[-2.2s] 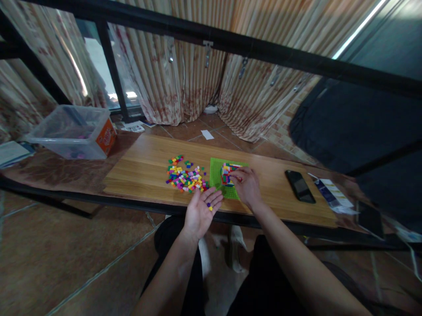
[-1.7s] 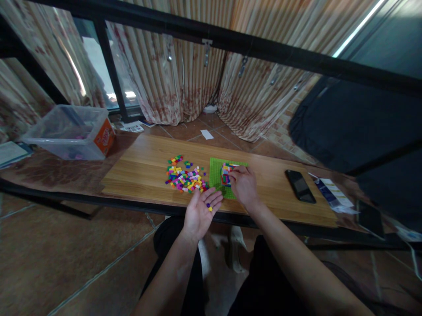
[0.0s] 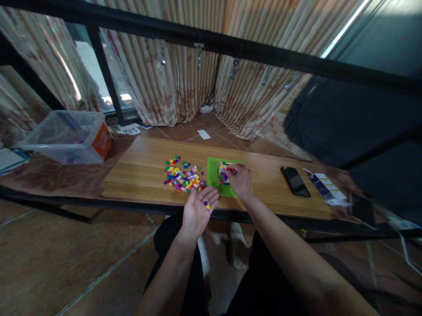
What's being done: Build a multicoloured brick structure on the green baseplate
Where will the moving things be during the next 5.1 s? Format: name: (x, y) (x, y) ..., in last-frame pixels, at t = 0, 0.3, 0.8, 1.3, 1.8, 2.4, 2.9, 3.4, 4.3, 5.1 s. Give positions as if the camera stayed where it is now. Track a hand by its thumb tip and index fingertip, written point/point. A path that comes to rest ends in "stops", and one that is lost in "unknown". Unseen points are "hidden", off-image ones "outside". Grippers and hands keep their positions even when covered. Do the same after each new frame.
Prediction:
small yellow brick: (208, 207) (207, 206) (220, 194) (231, 184) (228, 174) (228, 173) (229, 173) hidden hidden hidden
right hand: (227, 170)/(225, 168) (225, 183)/(221, 183) (209, 206)/(206, 206) (231, 185)/(231, 183) (230, 176)/(224, 175) (231, 176)/(226, 172) (230, 173)/(229, 173) (229, 173)/(227, 175) (212, 200)/(208, 198) (229, 176)/(224, 177)

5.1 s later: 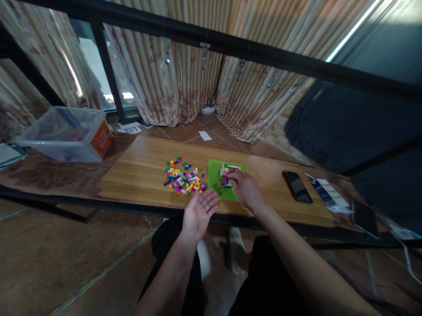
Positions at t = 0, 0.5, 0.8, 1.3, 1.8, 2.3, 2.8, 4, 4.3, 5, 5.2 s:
small pink brick: hidden hidden hidden hidden hidden hidden hidden hidden (205, 171) (237, 176) (233, 180)
left hand: (198, 191)/(211, 190) (197, 191)/(211, 190) (197, 190)/(211, 190) (197, 190)/(211, 190) (197, 191)/(211, 191) (189, 193)/(194, 194) (189, 203)/(180, 187) (195, 193)/(189, 180) (199, 183)/(196, 172) (221, 178)/(224, 178) (216, 179)/(219, 179)
right hand: (230, 179)/(225, 180) (230, 179)/(225, 180) (231, 179)/(227, 178) (228, 176)/(230, 173) (227, 175)/(227, 172) (223, 183)/(221, 177) (203, 195)/(202, 187) (192, 176)/(190, 177) (207, 172)/(204, 174) (240, 177)/(238, 180) (237, 179)/(234, 181)

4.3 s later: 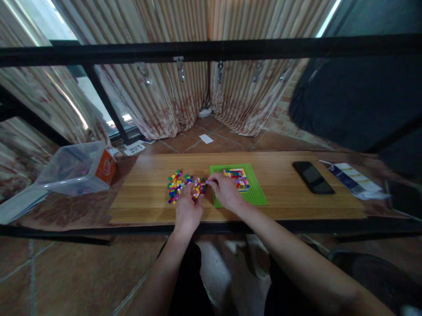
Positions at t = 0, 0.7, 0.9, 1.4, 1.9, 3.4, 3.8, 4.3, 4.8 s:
small pink brick: (206, 182) (241, 181) (238, 186) (234, 183) (236, 183) hidden hidden hidden hidden
left hand: (202, 196)/(198, 184) (225, 186)/(227, 185) (220, 188)/(223, 187) (229, 186)/(227, 188) (233, 185)/(227, 186) (200, 186)/(205, 183) (205, 186)/(207, 187) (227, 182)/(228, 183) (234, 185)/(236, 183)
right hand: (209, 182)/(207, 184) (245, 182)/(242, 185) (241, 185)/(238, 187) (236, 186)/(233, 189) (239, 182)/(238, 182) (238, 193)/(234, 173) stops

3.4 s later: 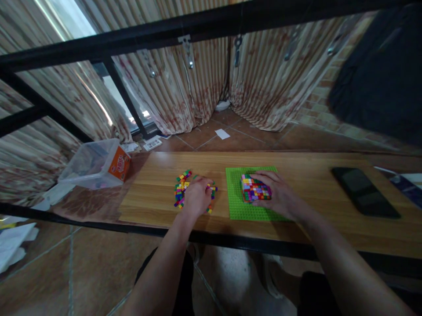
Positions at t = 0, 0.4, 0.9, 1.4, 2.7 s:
left hand: (209, 189)/(215, 186) (214, 190)/(217, 190) (239, 188)/(242, 189) (249, 193)/(251, 190) (244, 189)/(247, 194)
right hand: (253, 201)/(250, 178) (252, 202)/(250, 178) (252, 202)/(250, 177) (252, 200)/(250, 177) (251, 188)/(248, 187)

